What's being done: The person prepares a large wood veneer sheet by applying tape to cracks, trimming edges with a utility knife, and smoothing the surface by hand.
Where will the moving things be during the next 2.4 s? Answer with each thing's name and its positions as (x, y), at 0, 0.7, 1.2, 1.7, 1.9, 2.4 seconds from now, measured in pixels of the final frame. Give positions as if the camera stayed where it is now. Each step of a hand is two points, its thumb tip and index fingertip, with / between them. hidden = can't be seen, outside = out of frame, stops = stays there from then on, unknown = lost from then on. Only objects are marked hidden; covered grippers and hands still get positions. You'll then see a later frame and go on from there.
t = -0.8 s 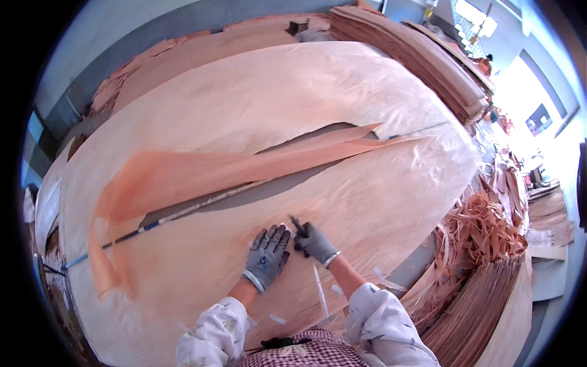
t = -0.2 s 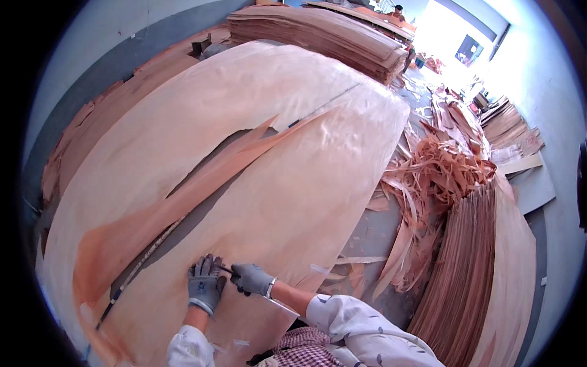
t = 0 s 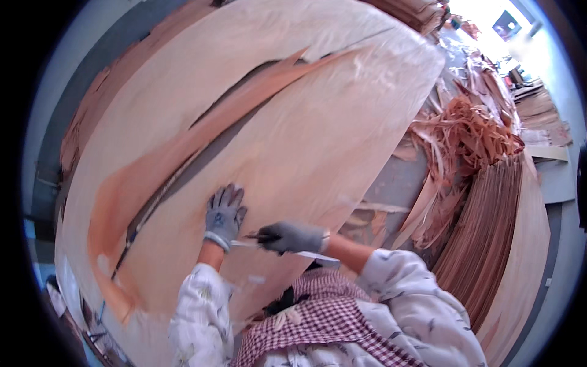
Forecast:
black utility knife: (260, 237) (337, 335) (345, 332) (396, 167) (386, 159) (397, 166)
large pale wood veneer sheet with taped cracks: (266, 174) (214, 238) (220, 225) (240, 217) (228, 231) (217, 257)
long white tape strip: (280, 250) (334, 346) hidden hidden hidden hidden
left hand: (245, 215)/(242, 196) (200, 350)/(212, 350) (195, 347)/(202, 343) (195, 353)/(201, 345) (198, 351)/(202, 346) (206, 359)/(210, 357)
right hand: (268, 246)/(266, 242) (344, 346)/(337, 338) (351, 342)/(347, 332) (380, 169)/(381, 174) (377, 161)/(378, 168) (389, 168)/(392, 164)

